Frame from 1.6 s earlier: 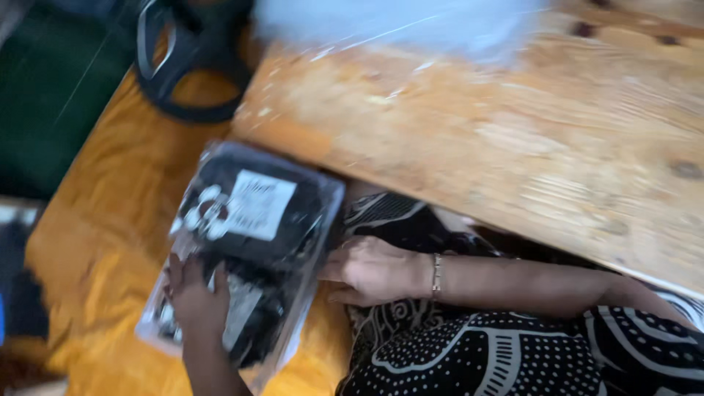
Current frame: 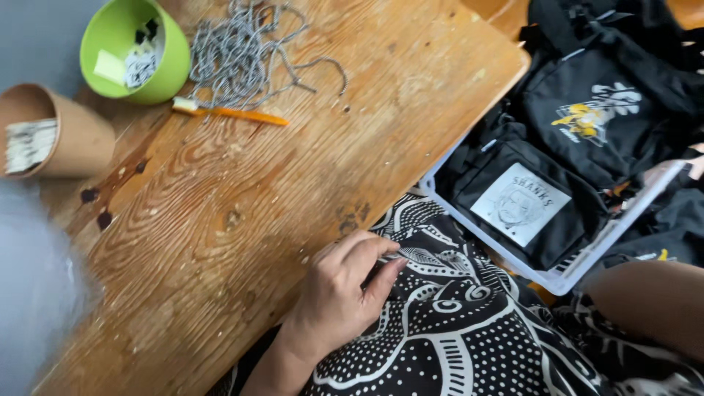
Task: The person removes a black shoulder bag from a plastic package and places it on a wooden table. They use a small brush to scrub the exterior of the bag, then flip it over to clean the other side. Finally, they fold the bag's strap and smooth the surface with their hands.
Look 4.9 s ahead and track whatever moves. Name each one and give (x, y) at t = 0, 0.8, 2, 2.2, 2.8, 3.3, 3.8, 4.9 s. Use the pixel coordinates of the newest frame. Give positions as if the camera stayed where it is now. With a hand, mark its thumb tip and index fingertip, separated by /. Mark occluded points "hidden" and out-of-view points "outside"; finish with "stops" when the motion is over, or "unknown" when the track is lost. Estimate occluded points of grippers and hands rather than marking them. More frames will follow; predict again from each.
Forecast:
black shoulder bag with yellow and white print: (594, 110) (521, 93) (380, 141) (272, 117) (277, 122) (292, 108) (305, 114) (301, 89)
orange toothbrush: (231, 112) (231, 112) (231, 112) (231, 112) (231, 112) outside outside (360, 39)
left hand: (403, 261)/(396, 247) (450, 224)/(447, 218) (319, 150)/(336, 132) (211, 131)/(180, 105) (277, 128)/(245, 85) (344, 111)/(278, 81) (349, 111)/(317, 73) (297, 99)/(238, 14)
right hand: (615, 152)/(626, 123) (514, 139)/(514, 136) (504, 224)/(466, 158) (404, 135)/(374, 68) (367, 57)/(348, 47) (398, 24)/(412, 21) outside (373, 64)/(387, 58)

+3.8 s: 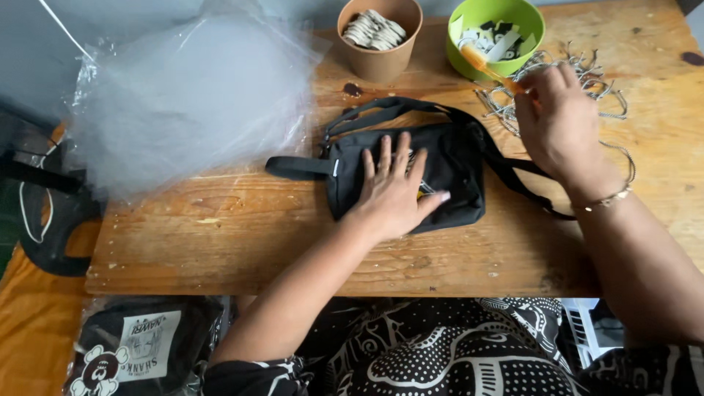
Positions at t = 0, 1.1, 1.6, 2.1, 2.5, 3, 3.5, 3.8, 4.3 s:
orange toothbrush: (508, 82) (467, 142) (483, 122) (474, 149) (454, 169) (464, 202) (441, 210) (413, 191) (449, 146)
left hand: (443, 187)/(422, 147) (412, 181)/(380, 107) (418, 187)/(383, 106) (373, 148)/(372, 102) (374, 151)/(377, 109) (390, 163)/(391, 123) (377, 162)/(389, 127) (395, 176)/(394, 125) (432, 205)/(419, 181)
right hand: (521, 97)/(524, 89) (469, 149)/(481, 143) (489, 137)/(505, 134) (486, 152)/(509, 154) (473, 171)/(501, 171) (476, 203)/(511, 194) (448, 209)/(478, 206) (423, 192)/(441, 195) (469, 144)/(479, 143)

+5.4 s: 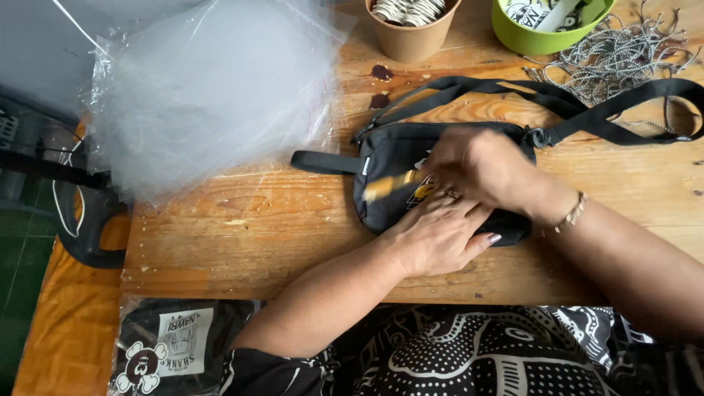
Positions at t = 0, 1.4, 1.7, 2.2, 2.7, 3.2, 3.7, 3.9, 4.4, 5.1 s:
orange toothbrush: (418, 176) (442, 153) (475, 163) (499, 191) (529, 155) (548, 153) (547, 178) (560, 131) (529, 166) (525, 134)
left hand: (499, 240)/(494, 203) (501, 242)/(500, 190) (444, 209)/(443, 152) (436, 160)/(434, 126) (457, 185)/(447, 141) (456, 185)/(446, 141) (457, 187)/(446, 141) (469, 195)/(445, 139) (484, 234)/(429, 128) (485, 236)/(426, 126)
right hand: (445, 164)/(427, 166) (468, 141)/(462, 137) (489, 163)/(485, 159) (523, 179)/(517, 176) (560, 148)/(554, 147) (577, 153)/(572, 149) (580, 160)/(570, 159) (591, 137)/(589, 131) (563, 149)/(549, 151) (542, 129)/(548, 128)

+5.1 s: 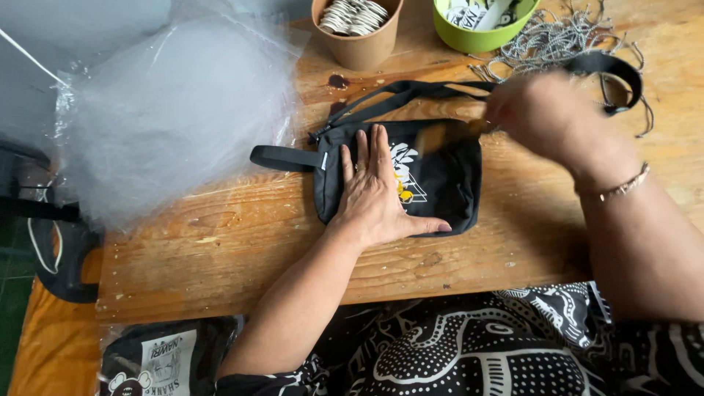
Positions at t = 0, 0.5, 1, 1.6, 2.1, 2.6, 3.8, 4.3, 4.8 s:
orange toothbrush: (473, 129) (417, 145) (462, 140) (433, 155) (453, 147) (467, 191) (486, 168) (474, 123) (427, 154)
left hand: (447, 229)/(379, 130) (445, 207)/(349, 117) (413, 170)/(359, 118) (403, 163)/(359, 120) (379, 159)/(358, 126) (370, 151)/(362, 123) (401, 159)/(384, 132) (407, 164)/(388, 136) (436, 200)/(396, 150)
right hand: (487, 123)/(493, 122) (431, 150)/(432, 142) (476, 140)/(471, 129) (449, 159)/(450, 161) (458, 150)/(479, 150) (483, 180)/(499, 182) (508, 158)/(506, 158) (504, 119)/(499, 120) (429, 150)/(424, 119)

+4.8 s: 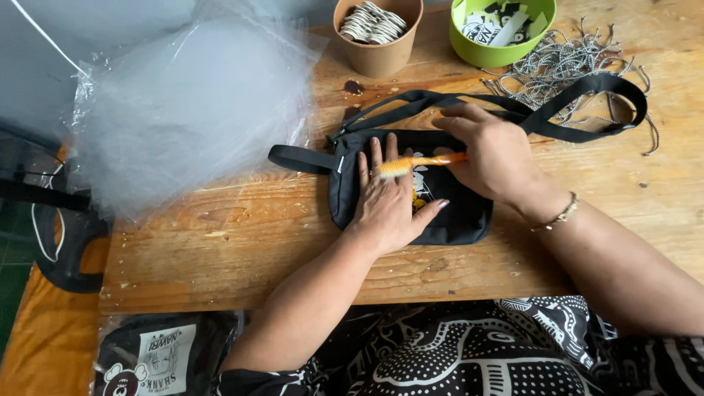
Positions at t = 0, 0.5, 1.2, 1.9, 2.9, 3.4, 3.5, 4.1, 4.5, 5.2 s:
orange toothbrush: (438, 161) (442, 145) (495, 146) (542, 84) (499, 150) (423, 143) (453, 144) (437, 138) (414, 136) (469, 147)
left hand: (445, 205)/(408, 155) (424, 183)/(397, 133) (393, 177)/(393, 178) (416, 166)/(396, 147) (396, 148)/(370, 120) (423, 162)/(379, 119) (408, 158)/(368, 119) (368, 148)/(344, 115) (382, 149)/(364, 121) (395, 168)/(373, 137)
right hand: (440, 157)/(437, 127) (449, 153)/(449, 141) (502, 144)/(506, 145) (560, 96)/(551, 88) (513, 148)/(519, 144) (432, 142)/(430, 137) (472, 139)/(472, 140) (449, 136)/(457, 133) (425, 132)/(438, 132) (498, 144)/(500, 146)

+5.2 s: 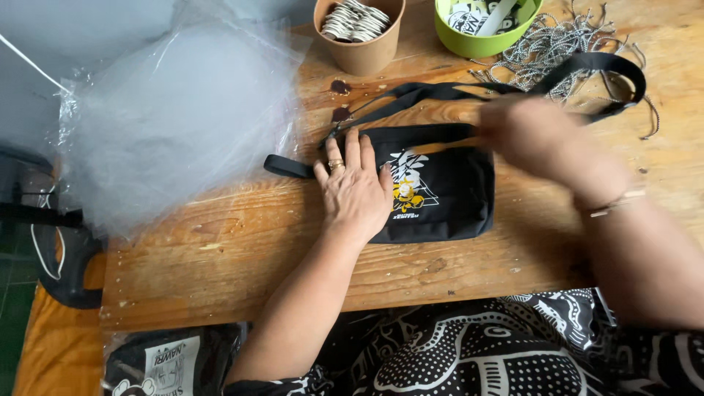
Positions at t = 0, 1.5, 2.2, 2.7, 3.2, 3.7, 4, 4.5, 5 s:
orange toothbrush: (462, 143) (420, 138) (459, 213) (477, 174) (484, 132) (446, 144) (405, 179) (432, 164) (479, 136)
left hand: (387, 169)/(363, 139) (344, 145)/(361, 131) (385, 154)/(385, 137) (386, 167)/(371, 135) (396, 170)/(366, 131) (379, 155)/(372, 132) (353, 143)/(355, 128) (359, 145)/(364, 132) (399, 167)/(386, 143)
right hand: (491, 139)/(494, 140) (436, 145)/(443, 146) (478, 209)/(486, 210) (498, 168)/(498, 170) (505, 143)/(499, 146) (457, 151)/(462, 148) (411, 180)/(413, 174) (451, 172)/(450, 170) (492, 146)/(504, 140)

